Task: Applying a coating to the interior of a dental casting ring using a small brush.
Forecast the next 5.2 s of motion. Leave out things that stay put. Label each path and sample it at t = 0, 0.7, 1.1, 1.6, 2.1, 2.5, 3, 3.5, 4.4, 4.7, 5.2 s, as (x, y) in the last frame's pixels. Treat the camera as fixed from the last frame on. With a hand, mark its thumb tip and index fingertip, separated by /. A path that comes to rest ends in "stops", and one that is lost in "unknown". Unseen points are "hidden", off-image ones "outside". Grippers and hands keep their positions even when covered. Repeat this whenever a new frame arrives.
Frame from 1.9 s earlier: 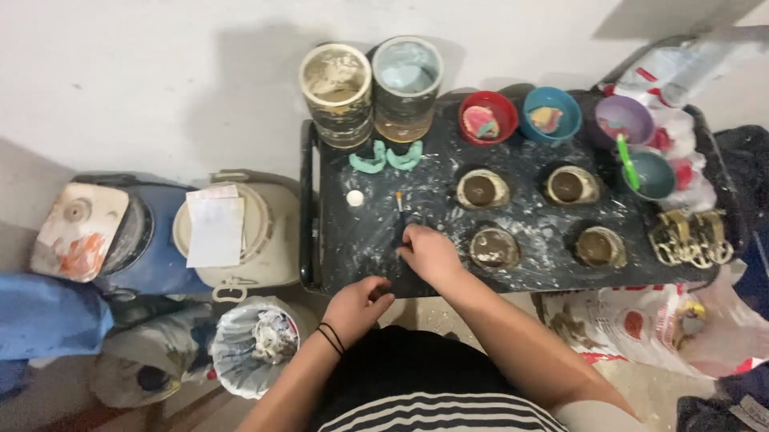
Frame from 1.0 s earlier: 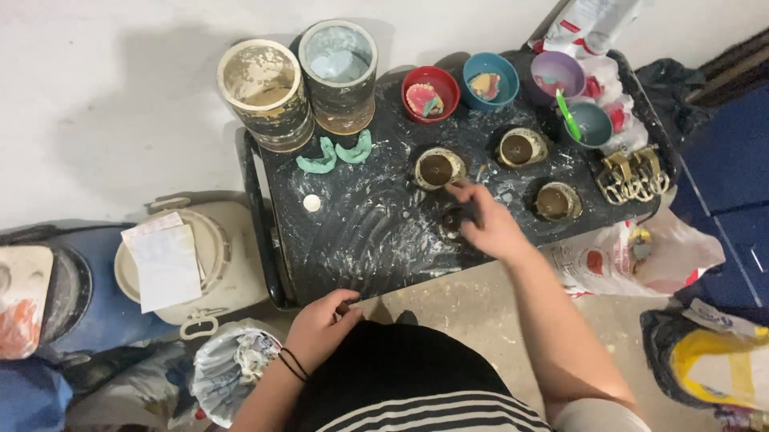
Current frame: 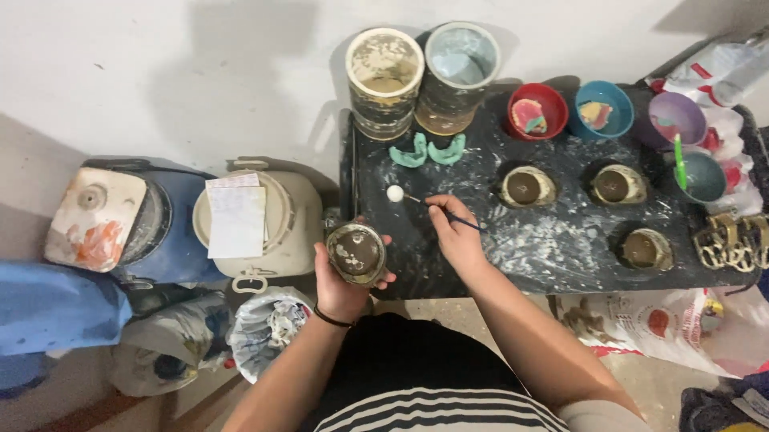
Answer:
small blue-handled brush: (442, 212) (420, 208) (455, 213) (445, 260) (465, 281) (468, 282) (431, 213) (439, 204) (456, 257) (464, 290) (480, 267)
brass dental casting ring: (357, 253) (359, 236) (373, 235) (401, 247) (409, 249) (409, 244) (361, 228) (368, 230) (406, 241) (413, 245) (416, 249)
left hand: (315, 243)/(363, 221) (318, 210)/(366, 197) (330, 201)/(387, 207) (373, 215)/(415, 222) (384, 217)/(420, 219) (381, 214)/(411, 213) (327, 201)/(362, 207) (337, 207)/(368, 210) (382, 216)/(404, 208) (404, 217)/(414, 205) (390, 220)/(408, 216)
right hand: (434, 207)/(427, 202) (407, 200)/(405, 199) (435, 204)/(428, 205) (419, 246)/(413, 242) (435, 266)/(432, 262) (436, 267)/(433, 268) (417, 207)/(412, 199) (428, 197)/(420, 189) (435, 253)/(432, 258) (443, 276)/(444, 272) (455, 254)/(445, 246)

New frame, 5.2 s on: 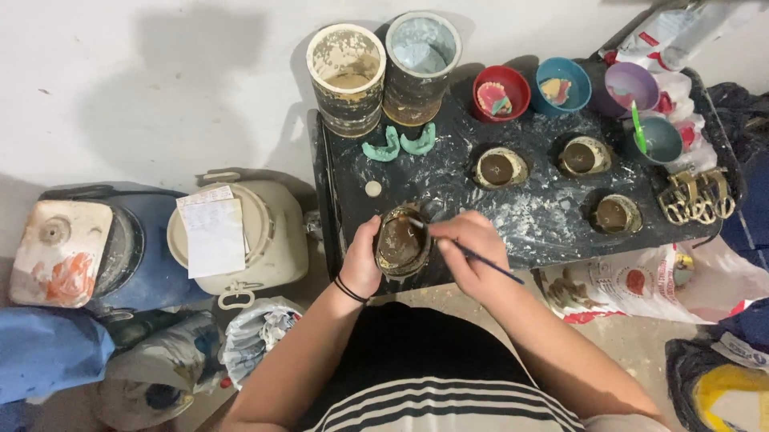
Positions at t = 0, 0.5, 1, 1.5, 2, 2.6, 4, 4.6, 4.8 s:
small blue-handled brush: (465, 251) (444, 257) (455, 264) (457, 265) (432, 197) (408, 195) (432, 231) (393, 250) (376, 257)
brass dental casting ring: (401, 242) (402, 238) (399, 236) (395, 232) (344, 227) (343, 227) (360, 228) (375, 267) (369, 277)
left hand: (372, 217)/(389, 210) (378, 215)/(407, 205) (377, 213)/(406, 200) (366, 213)/(390, 204) (344, 245)/(326, 196) (360, 258)/(322, 200) (383, 256)/(346, 201) (370, 259)/(378, 221) (340, 245)/(363, 243)
right hand: (440, 241)/(428, 235) (417, 256)/(411, 265) (429, 259)/(428, 266) (432, 254)/(431, 261) (419, 200)/(415, 195) (395, 192)/(389, 186) (411, 225)/(407, 229) (385, 293)/(382, 259) (389, 299)/(369, 269)

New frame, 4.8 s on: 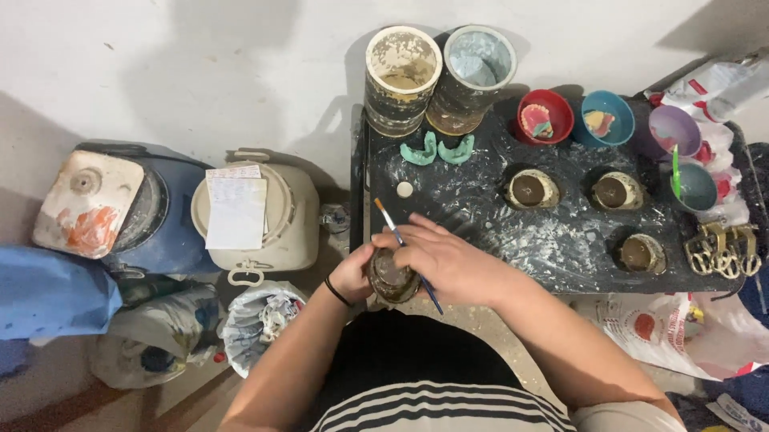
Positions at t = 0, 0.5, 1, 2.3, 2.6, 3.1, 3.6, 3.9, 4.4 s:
small blue-handled brush: (407, 254) (462, 219) (432, 200) (440, 235) (449, 257) (453, 244) (447, 233) (460, 225) (435, 235)
brass dental casting ring: (393, 274) (380, 240) (366, 231) (388, 225) (390, 223) (396, 221) (404, 223) (421, 227) (399, 257)
left hand: (366, 239)/(389, 241) (336, 245)/(383, 205) (331, 229)/(362, 211) (375, 232)/(376, 193) (386, 236)/(376, 194) (400, 248)/(383, 198) (399, 248)/(388, 199) (405, 255)/(394, 197) (367, 228)/(417, 246)
right hand: (412, 298)/(401, 265) (448, 216)/(434, 194) (422, 196)/(419, 193) (421, 235)/(422, 243) (429, 247)/(429, 255) (436, 233)/(426, 229) (395, 274)/(425, 221) (415, 261)/(452, 228) (411, 293)/(411, 230)

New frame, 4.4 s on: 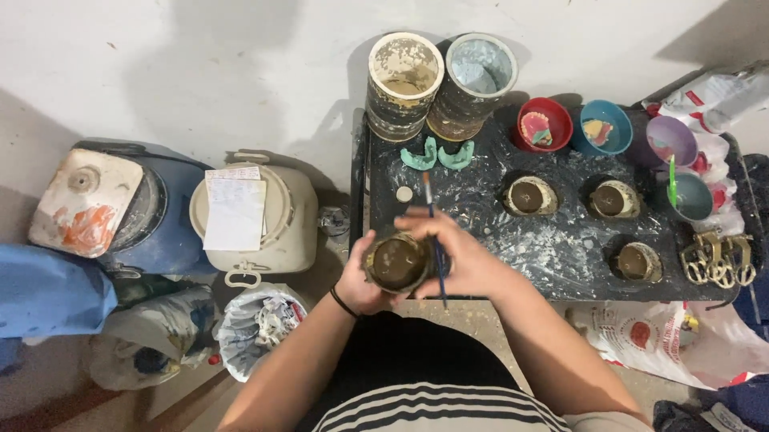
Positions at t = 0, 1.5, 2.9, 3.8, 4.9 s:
small blue-handled brush: (435, 240) (439, 250) (454, 252) (489, 252) (640, 257)
brass dental casting ring: (398, 262) (388, 243) (399, 232) (420, 235) (555, 250)
left hand: (367, 231)/(415, 251) (355, 218)/(405, 233) (403, 245)/(389, 197) (422, 263)/(408, 208) (504, 315)/(511, 293)
right hand: (410, 298)/(411, 235) (420, 240)/(404, 240) (434, 243)/(425, 241) (465, 263)/(466, 240) (646, 285)/(632, 255)

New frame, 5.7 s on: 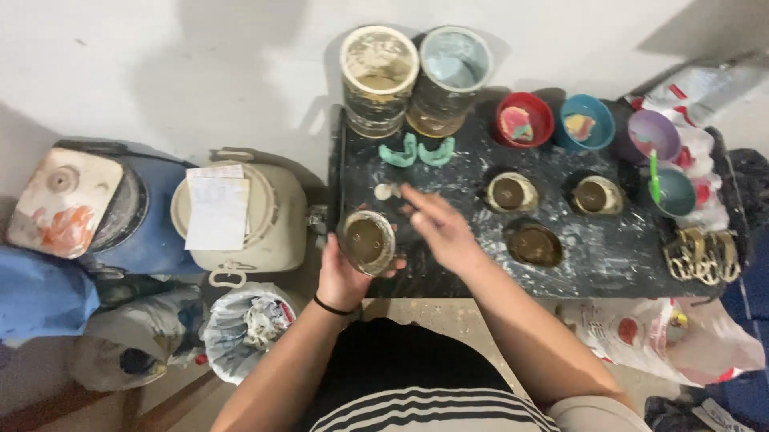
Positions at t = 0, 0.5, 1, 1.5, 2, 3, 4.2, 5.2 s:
small blue-handled brush: (427, 212) (410, 205) (411, 205) (402, 236) (421, 266) (403, 203) (414, 241) (418, 255)
brass dental casting ring: (368, 241) (329, 221) (339, 223) (357, 236) (362, 241) (346, 236) (363, 241) (380, 252)
left hand: (328, 227)/(372, 217) (317, 207)/(347, 204) (321, 209)/(344, 212) (341, 211)/(361, 214) (345, 215)/(365, 221) (327, 219)/(345, 223) (352, 217)/(357, 211) (371, 223)/(387, 230)
right hand: (418, 215)/(405, 195) (398, 200)/(393, 196) (399, 201)/(393, 194) (375, 232)/(366, 227) (395, 260)/(388, 255) (392, 199)/(391, 194) (394, 240)/(392, 250) (389, 254)/(386, 266)

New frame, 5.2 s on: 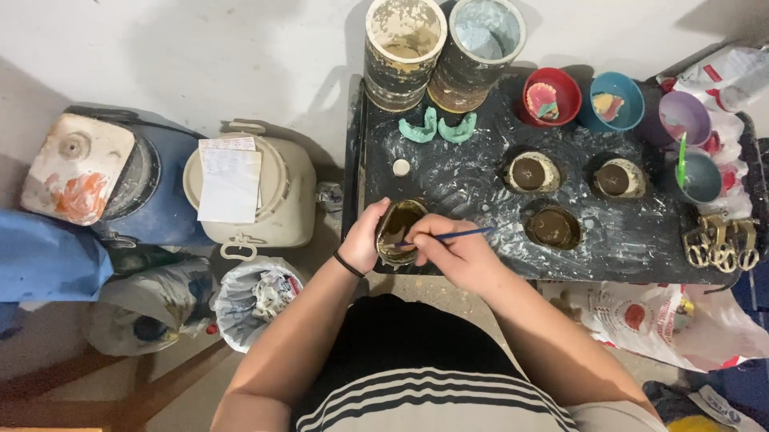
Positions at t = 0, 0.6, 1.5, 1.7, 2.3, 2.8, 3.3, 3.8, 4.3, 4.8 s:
small blue-handled brush: (445, 236) (439, 184) (434, 218) (450, 222) (450, 225) (476, 222) (411, 227) (435, 176) (437, 187) (432, 217)
brass dental casting ring: (401, 232) (372, 212) (384, 204) (385, 206) (389, 206) (387, 208) (394, 250) (363, 213) (376, 212) (386, 213)
left hand: (389, 203)/(404, 210) (345, 199)/(377, 202) (389, 229)/(369, 175) (390, 235)/(370, 178) (401, 240)/(376, 179) (400, 235)/(375, 184) (372, 219)/(388, 215) (350, 219)/(359, 210) (361, 218)/(362, 198) (377, 222)/(373, 193)
right hand: (415, 234)/(411, 246) (429, 183)/(425, 176) (414, 207)/(405, 208) (423, 211)/(416, 215) (429, 216)/(428, 225) (453, 211)/(442, 215) (399, 284)/(397, 243) (424, 172)/(419, 167) (432, 180)/(422, 185) (412, 214)/(415, 227)

